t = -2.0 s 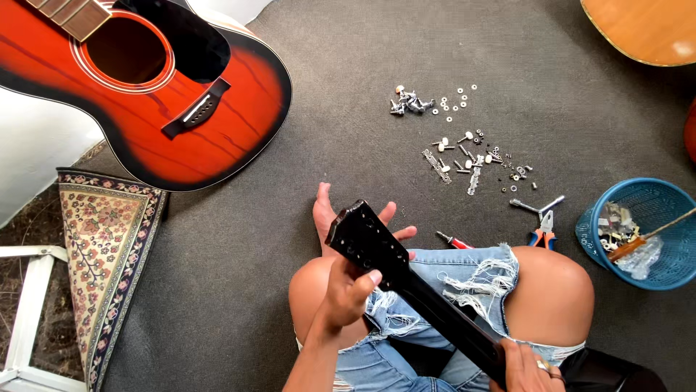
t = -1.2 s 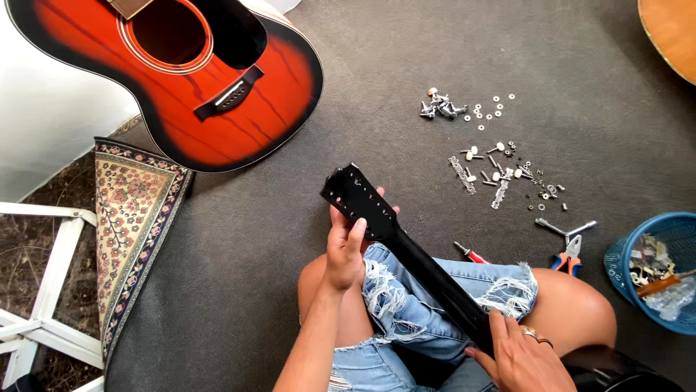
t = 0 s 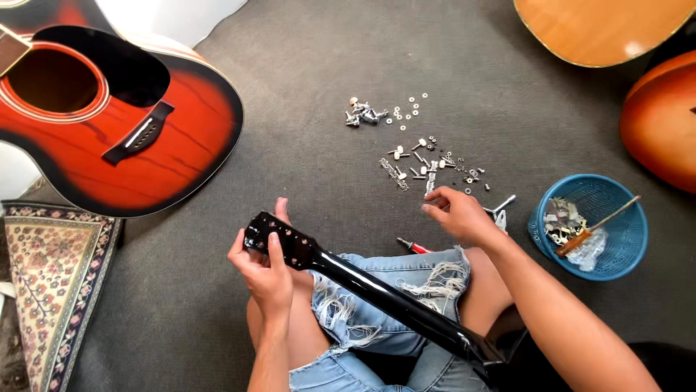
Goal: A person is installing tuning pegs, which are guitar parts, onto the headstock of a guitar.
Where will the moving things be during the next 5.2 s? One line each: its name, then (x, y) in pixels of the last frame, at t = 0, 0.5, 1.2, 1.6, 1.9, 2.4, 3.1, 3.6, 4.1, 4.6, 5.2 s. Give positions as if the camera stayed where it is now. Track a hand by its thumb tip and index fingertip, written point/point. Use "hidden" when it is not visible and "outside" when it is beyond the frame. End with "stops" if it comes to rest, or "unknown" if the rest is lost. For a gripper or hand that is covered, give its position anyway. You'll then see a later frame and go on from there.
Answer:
black guitar: (391, 302) (398, 301) (393, 296) (371, 300) (364, 300) (359, 310) (353, 309) stops
metal tuner mounting plate: (431, 181) (433, 183) (432, 195) (352, 204) (290, 228) (274, 236) (271, 240) (276, 242) (277, 243) (274, 239) (272, 239)
right hand: (427, 210)/(427, 201) (436, 190)/(441, 182) (432, 200)/(439, 210) (376, 224)/(369, 221) (318, 244)/(307, 235) (298, 254)/(294, 251) (296, 256)/(290, 255) (297, 258)/(297, 247) stops

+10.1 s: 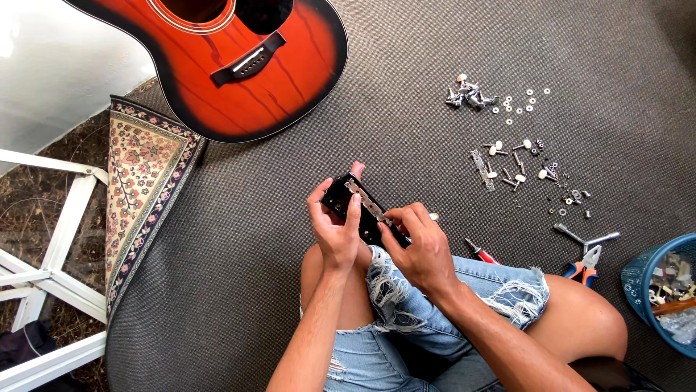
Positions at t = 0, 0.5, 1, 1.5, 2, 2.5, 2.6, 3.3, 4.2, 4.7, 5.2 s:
black guitar: (426, 298) (427, 298) (427, 298) (427, 299) (427, 299) (428, 299) (428, 299) (428, 299) (429, 300) (446, 303) (453, 294)
metal tuner mounting plate: (367, 203) (368, 201) (368, 201) (367, 202) (368, 202) (368, 201) (368, 201) (369, 201) (369, 201) (375, 197) (413, 171)
right hand: (379, 224)/(386, 217) (379, 223)/(386, 217) (380, 223)/(386, 216) (380, 222)/(387, 216) (381, 223)/(387, 215) (382, 223)/(388, 216) (381, 223)/(387, 215) (382, 223)/(388, 216) (382, 223)/(388, 216) (388, 217)/(399, 206) (423, 193)/(426, 192)

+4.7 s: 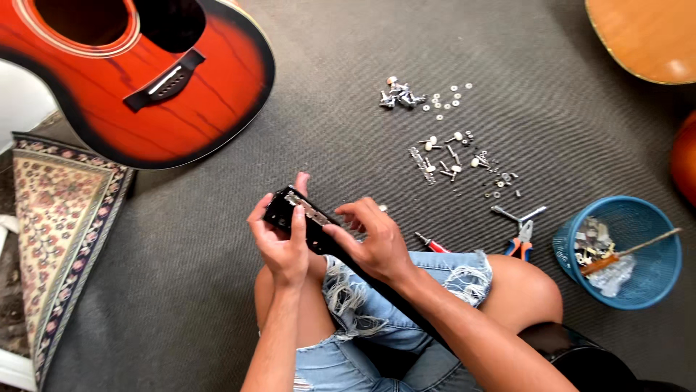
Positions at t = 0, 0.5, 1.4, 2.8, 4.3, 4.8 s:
black guitar: (397, 302) (400, 292) (395, 292) (382, 302) (381, 309) (380, 309)
metal tuner mounting plate: (309, 210) (346, 178) (402, 189) stops
metal tuner mounting plate: (422, 166) (422, 166) (411, 167) (296, 208) stops
left hand: (303, 211)/(272, 197) (309, 204)/(276, 190) (305, 206)/(270, 191) (299, 217)/(265, 197) (324, 219)/(272, 195) (322, 217)/(270, 192)
right hand: (328, 227)/(338, 214) (362, 198)/(365, 195) (419, 185)/(423, 186) (314, 229)/(318, 227) stops

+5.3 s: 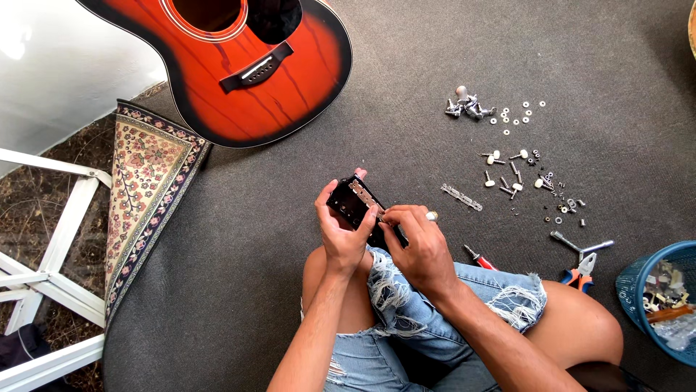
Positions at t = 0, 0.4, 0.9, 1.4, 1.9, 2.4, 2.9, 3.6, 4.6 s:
black guitar: (433, 307) (433, 307) (436, 303) (435, 302) (435, 303) (437, 302) (456, 305) (474, 308) (448, 298)
metal tuner mounting plate: (365, 199) (365, 199) (373, 203) (373, 203) (373, 204) (374, 203) (374, 204) (385, 202) (375, 206)
left hand: (387, 209)/(342, 179) (388, 209)/(342, 179) (386, 210)/(342, 180) (387, 207)/(344, 178) (388, 210)/(345, 181) (384, 210)/(343, 181) (389, 209)/(344, 181) (399, 208)/(356, 179) (381, 210)/(343, 183)
right hand: (382, 223)/(383, 222) (379, 225)/(382, 221) (385, 229)/(394, 216) (387, 230)/(393, 215) (385, 230)/(391, 217) (387, 229)/(394, 215) (525, 146)/(529, 143) (535, 210)/(536, 204) (450, 192)/(451, 187)

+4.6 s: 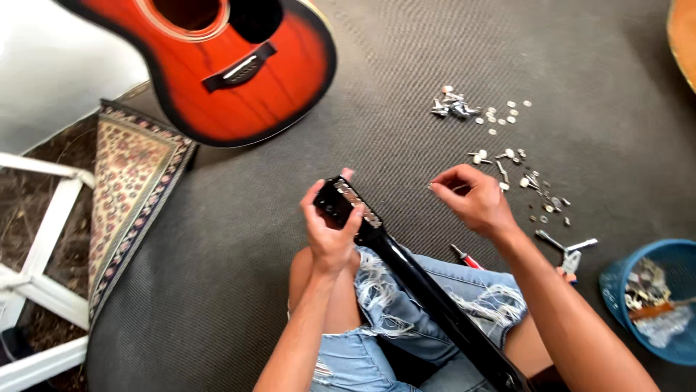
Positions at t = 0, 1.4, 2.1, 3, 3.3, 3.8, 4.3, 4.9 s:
black guitar: (430, 296) (412, 290) (413, 294) (455, 307) (453, 308) (431, 296) (418, 297) (411, 296)
metal tuner mounting plate: (358, 205) hidden (349, 203) (367, 202) (365, 202) (361, 204) (345, 200) (343, 200)
tiny screw: (430, 188) (330, 186) hidden hidden hidden hidden hidden hidden
tiny screw: hidden hidden hidden (499, 207) (500, 210) (443, 209) (353, 207) (349, 202)
left hand: (364, 208)/(325, 181) (355, 212)/(315, 181) (357, 209)/(316, 181) (383, 210)/(340, 181) (373, 210)/(329, 181) (370, 210)/(328, 182) (360, 213)/(317, 185) (357, 212)/(313, 183)
right hand: (434, 190)/(436, 185) (336, 191)/(336, 188) (420, 172)/(413, 158) (545, 202)/(548, 197) (507, 213)/(508, 209) (490, 204)/(493, 203) (358, 212)/(359, 207) (350, 206)/(355, 206)

